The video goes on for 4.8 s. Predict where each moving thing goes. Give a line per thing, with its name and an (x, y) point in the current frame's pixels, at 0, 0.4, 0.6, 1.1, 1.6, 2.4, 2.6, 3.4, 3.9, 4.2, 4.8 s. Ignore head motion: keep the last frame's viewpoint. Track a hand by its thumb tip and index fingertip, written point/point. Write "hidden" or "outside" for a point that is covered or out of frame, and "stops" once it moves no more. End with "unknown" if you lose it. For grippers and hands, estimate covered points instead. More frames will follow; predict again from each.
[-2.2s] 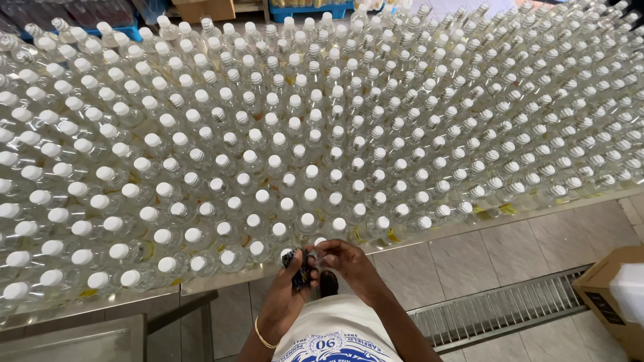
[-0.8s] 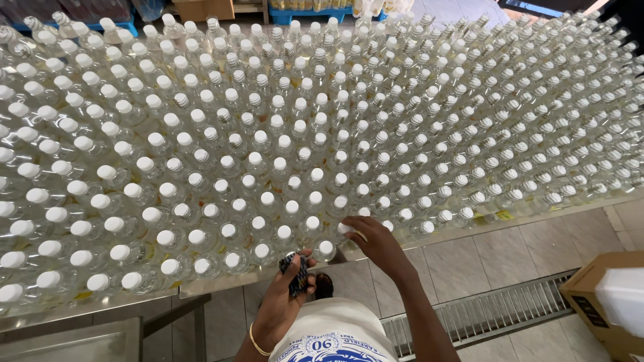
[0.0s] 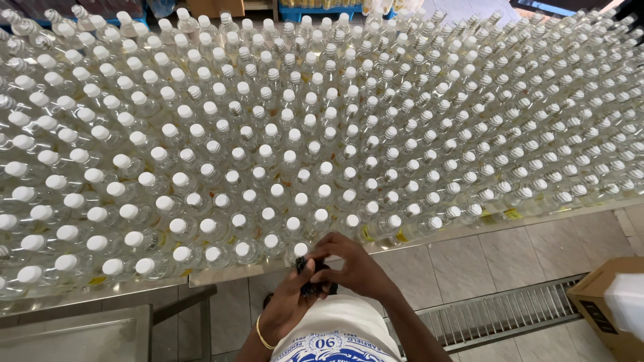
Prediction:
bundle of dark striped cap seals: (310, 276) (301, 291) (296, 295) (288, 299) (281, 301) (288, 295) (288, 294) (281, 301) (275, 297) (273, 291) (273, 293)
clear striped cap seal: hidden hidden hidden (296, 283) (331, 236) (335, 238) (336, 239) (332, 241) (332, 241) hidden hidden
clear striped cap seal: hidden hidden hidden hidden hidden hidden hidden hidden (281, 279) (296, 241) (303, 247)
left hand: (311, 261)/(323, 271) (308, 280)/(320, 286) (304, 285)/(311, 288) (295, 285)/(303, 293) (285, 288)/(301, 278) (291, 281)/(307, 273) (292, 280)/(307, 272) (287, 292)/(297, 300) (279, 281)/(288, 287) (272, 275)/(291, 268) (272, 278)/(289, 270)
right hand: (312, 278)/(307, 257) (312, 277)/(314, 273) (310, 281)/(308, 278) (307, 283)/(299, 277) (334, 231)/(331, 223) (335, 248)/(337, 229) (335, 249)/(335, 229) (291, 294)/(293, 288) (290, 280)/(282, 275) (297, 242)/(293, 233) (305, 257)/(297, 241)

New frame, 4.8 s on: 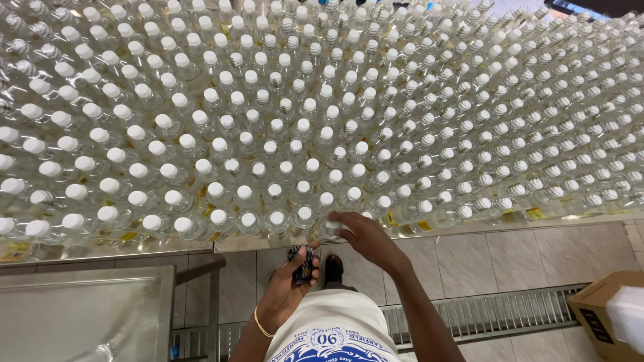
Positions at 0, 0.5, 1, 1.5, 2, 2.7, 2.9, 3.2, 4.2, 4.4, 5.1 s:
bundle of dark striped cap seals: (302, 264) (298, 268) (289, 275) (295, 274) (316, 270) (322, 250) (318, 251) (318, 250) (304, 246) (304, 245) (301, 251)
left hand: (303, 250)/(317, 244) (302, 254)/(316, 248) (292, 260)/(308, 255) (302, 264)/(309, 273) (321, 256)/(329, 262) (319, 236)/(333, 226) (314, 238)/(328, 228) (314, 236)/(327, 227) (300, 233)/(314, 224) (301, 233)/(315, 224) (297, 238)/(311, 229)
right hand: (335, 233)/(327, 217) (335, 232)/(329, 217) (338, 233)/(331, 217) (305, 278)/(303, 261) (327, 253)/(330, 253) (350, 181)/(344, 177) (355, 187)/(348, 181) (359, 188)/(350, 182) (361, 191)/(349, 185) (357, 191)/(359, 193) (358, 197)/(359, 196)

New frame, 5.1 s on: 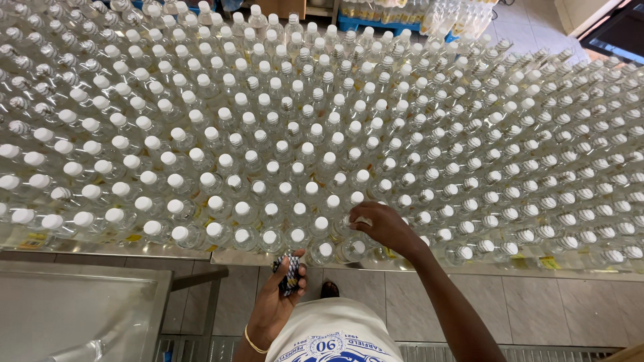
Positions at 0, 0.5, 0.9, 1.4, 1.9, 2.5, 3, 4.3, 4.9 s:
bundle of dark striped cap seals: (288, 275) (289, 273) (285, 271) (282, 274) (286, 277) (285, 281) (285, 286) (280, 286) (278, 287)
left hand: (285, 261)/(301, 253) (285, 259)/(302, 252) (282, 258)/(299, 251) (279, 262)/(296, 254) (284, 265)/(301, 257) (282, 269)/(299, 259) (282, 273)/(298, 264) (275, 273)/(291, 264) (273, 272)/(290, 264)
right hand: (351, 226)/(353, 225) (351, 228)/(345, 215) (348, 231)/(346, 216) (347, 232)/(349, 218) (349, 239)/(340, 214) (348, 232)/(345, 219) (345, 235)/(350, 221) (348, 228)/(341, 220) (348, 238)/(337, 217)

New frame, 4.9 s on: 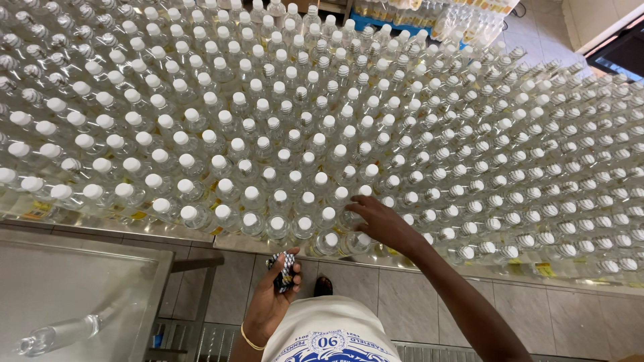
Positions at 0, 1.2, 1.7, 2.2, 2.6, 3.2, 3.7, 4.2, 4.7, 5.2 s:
bundle of dark striped cap seals: (284, 273) (331, 262) (315, 256) (301, 259) (299, 256) (291, 253) (302, 252) (325, 253) (319, 247) (293, 253)
clear striped cap seal: hidden hidden (365, 180) (366, 188) (366, 189) (365, 190) (342, 191) hidden hidden hidden
clear striped cap seal: hidden hidden hidden hidden hidden hidden hidden hidden (339, 227) (370, 162)
left hand: (280, 257)/(296, 251) (339, 251)/(345, 258) (316, 243)/(332, 236) (301, 245)/(317, 238) (299, 244)/(315, 238) (289, 240)/(307, 232) (304, 242)/(322, 232) (332, 244)/(339, 257) (323, 234)/(332, 244) (291, 238)/(309, 229)
right hand: (354, 230)/(344, 209) (346, 252)/(347, 246) (365, 180)/(362, 171) (374, 190)/(366, 183) (367, 197)/(361, 183) (362, 199)/(363, 188) (322, 247)/(315, 233) (339, 245)/(342, 242) (352, 226)/(344, 220) (372, 160)/(370, 156)

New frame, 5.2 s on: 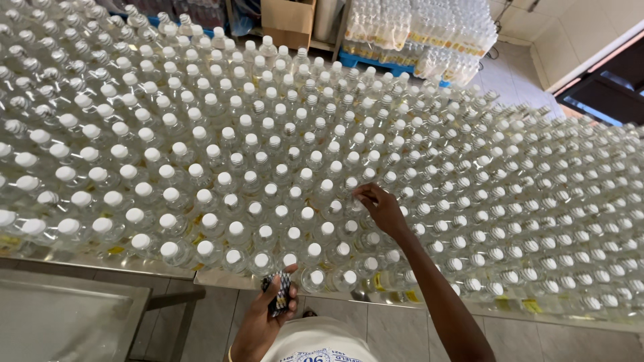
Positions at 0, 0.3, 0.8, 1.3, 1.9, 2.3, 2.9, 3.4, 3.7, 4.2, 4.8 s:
bundle of dark striped cap seals: (278, 293) (276, 294) (280, 291) (289, 293) (319, 307) (324, 313) (283, 309) (268, 304) (267, 302) stops
clear striped cap seal: hidden hidden hidden hidden hidden hidden (317, 262) (312, 245) (316, 250) stops
left hand: (275, 277)/(295, 266) (273, 279)/(291, 266) (278, 278)/(294, 267) (287, 278)/(304, 267) (324, 299)/(334, 293) (331, 302)/(341, 312) (282, 295)/(298, 280) (266, 289)/(285, 276) stops
right hand: (359, 197)/(357, 193) (366, 205)/(356, 197) (359, 211)/(354, 196) (355, 215)/(352, 199) (334, 312)/(328, 294) (336, 303)/(334, 296) (323, 263)/(314, 257) (315, 242)/(310, 237) (322, 251)/(317, 246) (320, 261)/(309, 243) (309, 259)/(302, 241)

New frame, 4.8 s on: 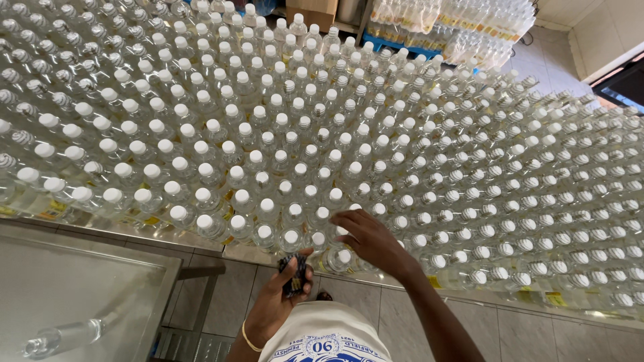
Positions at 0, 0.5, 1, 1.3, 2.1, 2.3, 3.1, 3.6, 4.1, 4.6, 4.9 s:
bundle of dark striped cap seals: (293, 276) (316, 281) (315, 272) (306, 272) (296, 274) (292, 277) (298, 283) (305, 278) (287, 278) (274, 282) (277, 280)
clear striped cap seal: hidden hidden (333, 248) (355, 201) (355, 208) (354, 209) hidden hidden hidden hidden hidden
clear striped cap seal: hidden hidden hidden hidden hidden hidden hidden (317, 262) (332, 193) stops
left hand: (294, 261)/(312, 251) (324, 271)/(333, 280) (319, 258)/(328, 265) (306, 258)/(322, 251) (294, 259)/(312, 249) (292, 261)/(310, 252) (300, 270)/(309, 284) (309, 264)/(319, 276) (287, 264)/(304, 254) (273, 268)/(292, 256) (275, 266)/(295, 256)
right hand: (337, 239)/(330, 220) (327, 276)/(331, 267) (346, 248)/(341, 240) (356, 199)/(354, 191) (360, 217)/(351, 202) (356, 216)/(349, 204) (307, 285)/(302, 267) (318, 266)/(319, 258) (337, 191)/(332, 186) (341, 192)/(329, 185) (343, 198)/(328, 178)

